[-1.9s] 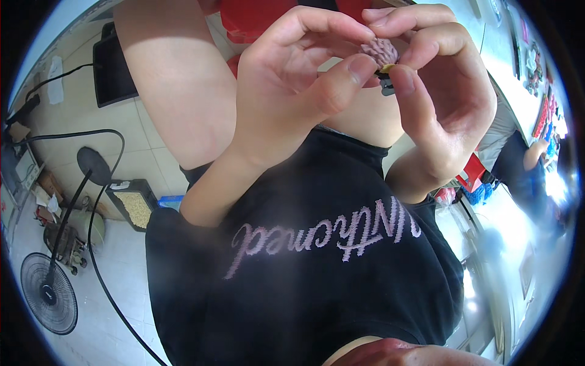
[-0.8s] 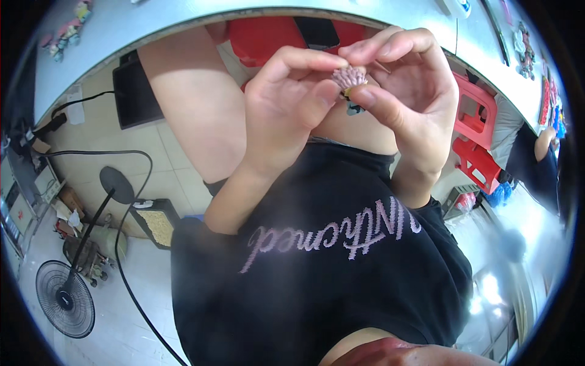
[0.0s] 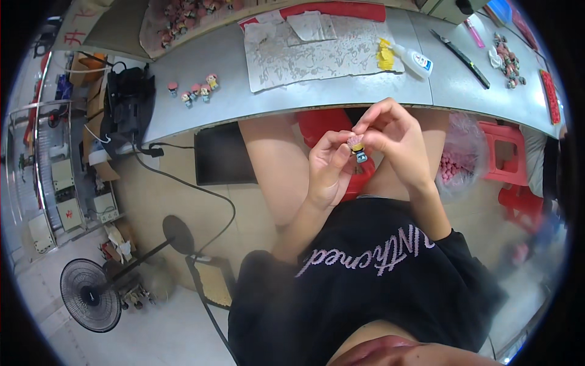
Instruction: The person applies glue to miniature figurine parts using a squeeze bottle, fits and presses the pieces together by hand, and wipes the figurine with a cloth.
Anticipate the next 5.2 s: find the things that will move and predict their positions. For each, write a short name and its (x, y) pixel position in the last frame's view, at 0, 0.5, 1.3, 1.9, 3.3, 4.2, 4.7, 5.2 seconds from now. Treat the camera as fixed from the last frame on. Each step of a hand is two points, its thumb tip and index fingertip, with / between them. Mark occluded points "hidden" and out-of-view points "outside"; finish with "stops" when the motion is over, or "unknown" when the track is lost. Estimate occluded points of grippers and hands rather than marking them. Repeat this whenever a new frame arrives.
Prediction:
pink-haired miniature figurine: (357, 148) (364, 143) (370, 134) (358, 159) hidden hidden hidden hidden
pink-haired miniature figurine: hidden hidden hidden hidden hidden (225, 53) (306, 123) (339, 133)
small piece of yellow masking tape: hidden hidden hidden hidden hidden (231, 53) (311, 119) (343, 127)
left hand: (343, 146)/(349, 136) (343, 142)/(349, 132) (372, 137)/(374, 129) (341, 160)/(348, 148) (365, 110)/(362, 100) (352, 114)/(350, 103) (312, 147)/(286, 103) (351, 145)/(325, 120)
right hand: (363, 136)/(371, 120) (362, 138)/(369, 115) (371, 130)/(380, 124) (375, 143)/(372, 135) outside (244, 60)/(227, 42) (329, 135)/(325, 106) (357, 137)/(355, 118)

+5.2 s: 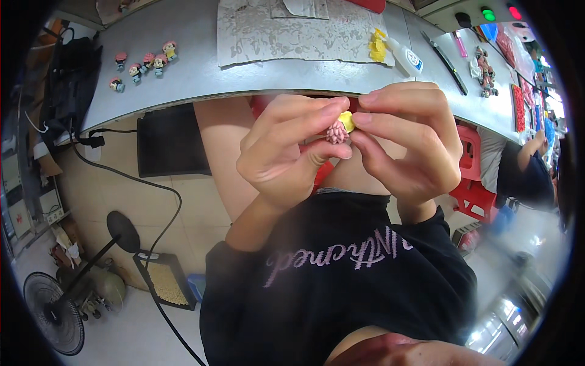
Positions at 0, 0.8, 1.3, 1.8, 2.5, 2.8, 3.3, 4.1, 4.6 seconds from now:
pink-haired miniature figurine: (343, 127) (354, 126) (345, 116) (337, 105) (310, 85) (313, 89) (317, 83) (335, 79) (350, 90)
small piece of yellow masking tape: (346, 121) (357, 128) (365, 139) (399, 54) (377, 39) stops
white squeeze glue bottle with yellow nozzle: (407, 59) (407, 59) (407, 59) (407, 59) (407, 59) (407, 59) (407, 59) (435, 62) (425, 86)
left hand: (351, 142)/(333, 110) (351, 133)/(350, 119) (348, 135)/(327, 107) (335, 119)/(320, 97) (309, 91)/(300, 76) (314, 95)/(302, 80) (317, 93)/(308, 75) (336, 96)/(327, 74) (347, 107)/(337, 81)
right hand: (360, 134)/(373, 114) (367, 130)/(379, 120) (372, 149)/(384, 137) (404, 65)/(407, 54) (381, 43)/(383, 35) (383, 39)/(390, 30) (403, 39)/(411, 37) (434, 63)/(436, 55) (430, 94)/(425, 76)

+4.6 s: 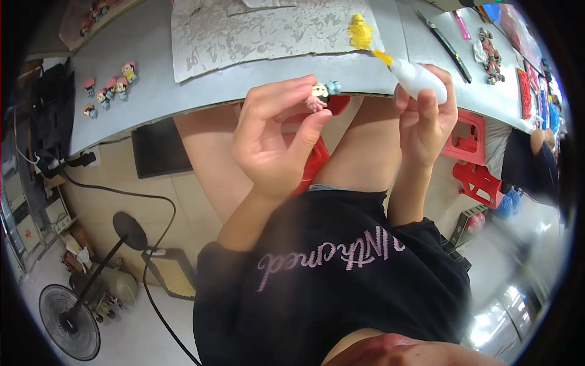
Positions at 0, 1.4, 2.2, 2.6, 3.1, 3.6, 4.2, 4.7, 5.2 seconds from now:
pink-haired miniature figurine: (322, 93) (302, 76) (302, 76) (340, 105) (338, 108) (339, 107) (344, 107) stops
white squeeze glue bottle with yellow nozzle: (419, 81) (419, 88) (400, 90) (444, 129) (432, 128) (432, 127) (438, 131) (436, 131) (441, 132)
left hand: (321, 112)/(303, 85) (303, 94)/(285, 68) (303, 92)/(286, 67) (328, 119)/(320, 92) (334, 131)/(323, 100) (335, 131)/(321, 97) stops
right hand: (426, 90)/(419, 66) (404, 89)/(421, 74) (386, 95)/(409, 75) (462, 154)/(456, 95) (462, 174)/(447, 104) (463, 172)/(444, 101) (469, 183)/(449, 105) (467, 175)/(451, 102) (471, 162)/(457, 103)

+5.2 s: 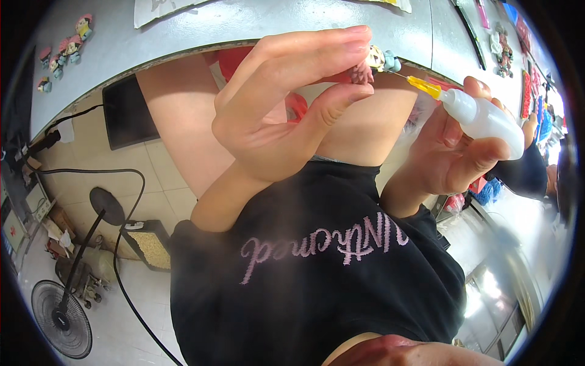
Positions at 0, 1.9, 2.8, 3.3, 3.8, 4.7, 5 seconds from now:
white squeeze glue bottle with yellow nozzle: (486, 123) (477, 110) (474, 109) (475, 108) (476, 111) (475, 110) (473, 106)
left hand: (359, 94)/(352, 43) (359, 93)/(350, 44) (358, 93)/(349, 44) (358, 94)/(351, 44) (356, 93)/(349, 44) (356, 91)/(349, 42) (371, 94)/(352, 30)
right hand: (509, 164)/(499, 93) (505, 145)/(502, 94) (500, 152)/(493, 91) (495, 139)/(513, 101) (500, 140)/(517, 105) (500, 143)/(512, 105) (492, 136)/(499, 94)

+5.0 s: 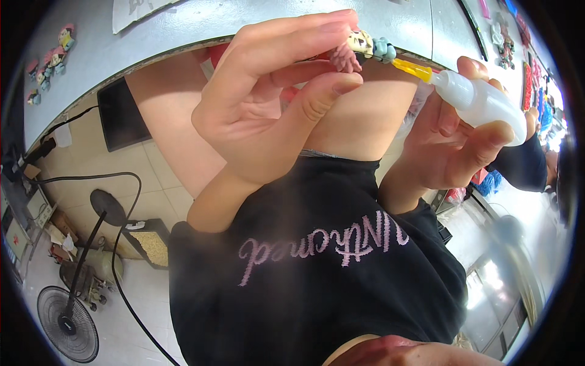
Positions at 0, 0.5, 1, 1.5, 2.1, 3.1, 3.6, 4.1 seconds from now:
pink-haired miniature figurine: (362, 48) (350, 42) (355, 44) (361, 43) (356, 42) (292, 44) (315, 187) (390, 210)
white squeeze glue bottle with yellow nozzle: (483, 104) (485, 103) (480, 104) (484, 104) (479, 95) outside (438, 9) (438, 9)
left hand: (368, 90)/(343, 16) (324, 74)/(291, 8) (324, 71)/(299, 17) (339, 75)/(315, 16) (344, 74)/(332, 24) (278, 63)/(269, 32) (290, 216)/(280, 159) (369, 244)/(394, 192)
right hand: (501, 137)/(509, 91) (511, 162)/(523, 123) (515, 155)/(518, 91) (509, 171)/(500, 84) (497, 139)/(477, 64) outside (442, 126)/(486, 77) (370, 202)/(422, 206)

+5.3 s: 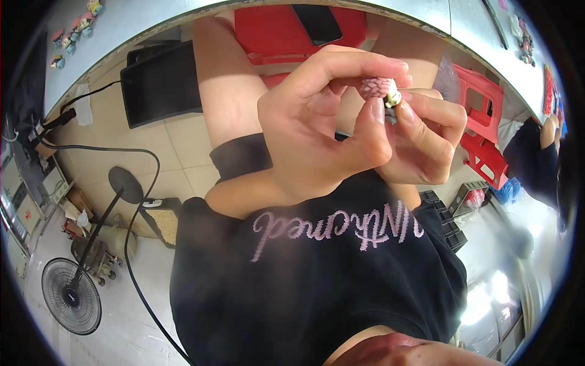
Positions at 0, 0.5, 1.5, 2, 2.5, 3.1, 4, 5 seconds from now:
pink-haired miniature figurine: (386, 95) (376, 95) (370, 163) (372, 235) (380, 240) (379, 219) (385, 192) (345, 86)
left hand: (361, 96)/(387, 60) (357, 98)/(381, 66) (353, 168)/(378, 129) (371, 255)/(379, 208) (396, 276)/(392, 219) (379, 264)/(384, 193) (379, 237)/(392, 155) (345, 94)/(335, 59)
right hand: (366, 94)/(402, 102) (355, 101)/(389, 107) (345, 159)/(387, 170) (347, 216)/(389, 223) (350, 232)/(402, 225) (350, 218)/(400, 221) (349, 190)/(400, 195) (496, 46)/(508, 43)

